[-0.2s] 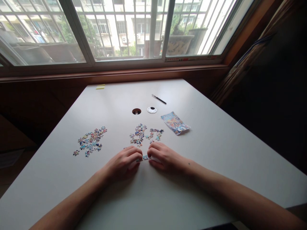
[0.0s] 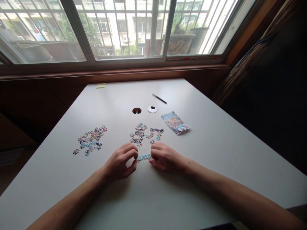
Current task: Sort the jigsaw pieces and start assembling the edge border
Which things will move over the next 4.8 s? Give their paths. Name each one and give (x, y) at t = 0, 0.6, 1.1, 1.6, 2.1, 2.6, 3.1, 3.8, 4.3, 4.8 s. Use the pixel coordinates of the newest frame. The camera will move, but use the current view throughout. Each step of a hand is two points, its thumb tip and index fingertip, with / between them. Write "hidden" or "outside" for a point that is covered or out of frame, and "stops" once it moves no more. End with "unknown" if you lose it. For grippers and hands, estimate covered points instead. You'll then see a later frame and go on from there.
left hand: (135, 160)/(136, 162) (122, 151)/(119, 153) (123, 152)/(121, 153) (122, 150)/(122, 148) (123, 151)/(127, 152) stops
right hand: (152, 161)/(157, 163) (163, 167)/(166, 165) (163, 162)/(169, 159) (160, 152)/(168, 154) (158, 150)/(166, 155) (153, 149)/(157, 152) (150, 147)/(147, 141) (141, 127)/(143, 128) (142, 125)/(139, 123) (139, 126)/(139, 123)

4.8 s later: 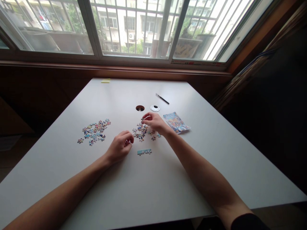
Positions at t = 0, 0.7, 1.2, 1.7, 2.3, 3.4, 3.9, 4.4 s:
light blue edge jigsaw piece: (143, 121) (145, 127) (154, 143) (154, 141) (154, 147) (154, 149) stops
left hand: (127, 144)/(132, 145) (127, 145)/(131, 146) (130, 146)/(135, 148) (131, 146)/(135, 149) (137, 156)/(147, 152) (138, 159)/(148, 155) stops
right hand: (143, 122)/(142, 119) (145, 128)/(145, 127) (154, 146)/(154, 144) (155, 144)/(155, 142) (156, 149)/(155, 148) (157, 151)/(155, 152) stops

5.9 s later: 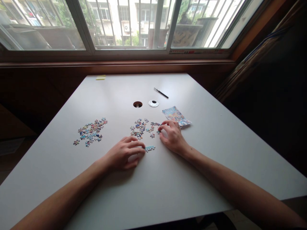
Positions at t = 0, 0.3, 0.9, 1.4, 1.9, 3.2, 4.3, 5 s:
blue edge jigsaw piece with dark markings: (158, 132) (159, 132) (155, 141) (155, 140) (155, 146) stops
right hand: (161, 133)/(159, 131) (162, 133)/(160, 131) (158, 144)/(155, 143) (158, 142)/(156, 142) (159, 149)/(156, 149) (161, 149)/(158, 150) stops

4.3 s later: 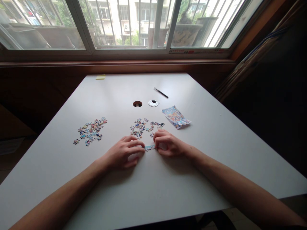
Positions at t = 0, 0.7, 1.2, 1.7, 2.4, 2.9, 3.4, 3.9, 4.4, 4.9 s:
left hand: (135, 158)/(145, 153) (136, 158)/(145, 153) (136, 154)/(146, 151) (136, 153)/(141, 152) (137, 149)/(141, 149) (134, 146)/(139, 145) (134, 145)/(135, 146) (134, 145)/(135, 146) (128, 140)/(130, 141) (124, 136)/(126, 135)
right hand: (160, 149)/(159, 151) (160, 148)/(159, 151) (160, 147)/(159, 150) (161, 148)/(157, 150) (156, 146)/(152, 148) (157, 144)/(152, 145) (160, 142)/(155, 142) (160, 141)/(155, 141) (162, 142)/(160, 143) (164, 140)/(163, 140)

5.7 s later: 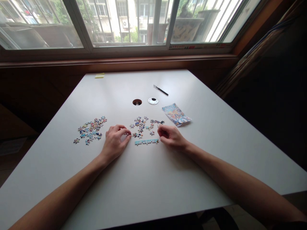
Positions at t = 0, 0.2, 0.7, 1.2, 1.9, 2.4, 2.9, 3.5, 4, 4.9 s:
colorful puzzle reference picture: (177, 114) (177, 114) (177, 114) (177, 114) (177, 114) (177, 111) (183, 107) stops
right hand: (163, 138)/(163, 138) (163, 138)/(163, 138) (163, 138)/(163, 138) (164, 138)/(163, 137) (171, 124)/(174, 123) stops

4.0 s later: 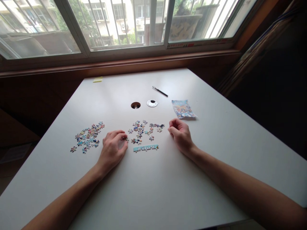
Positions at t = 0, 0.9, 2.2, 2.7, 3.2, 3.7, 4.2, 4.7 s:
left hand: (125, 141)/(128, 138) (125, 141)/(126, 140) (127, 140)/(126, 141) (126, 140)/(127, 139) (133, 140)/(134, 133) (141, 132)/(140, 122) (135, 128)/(139, 125) (120, 145)/(123, 135)

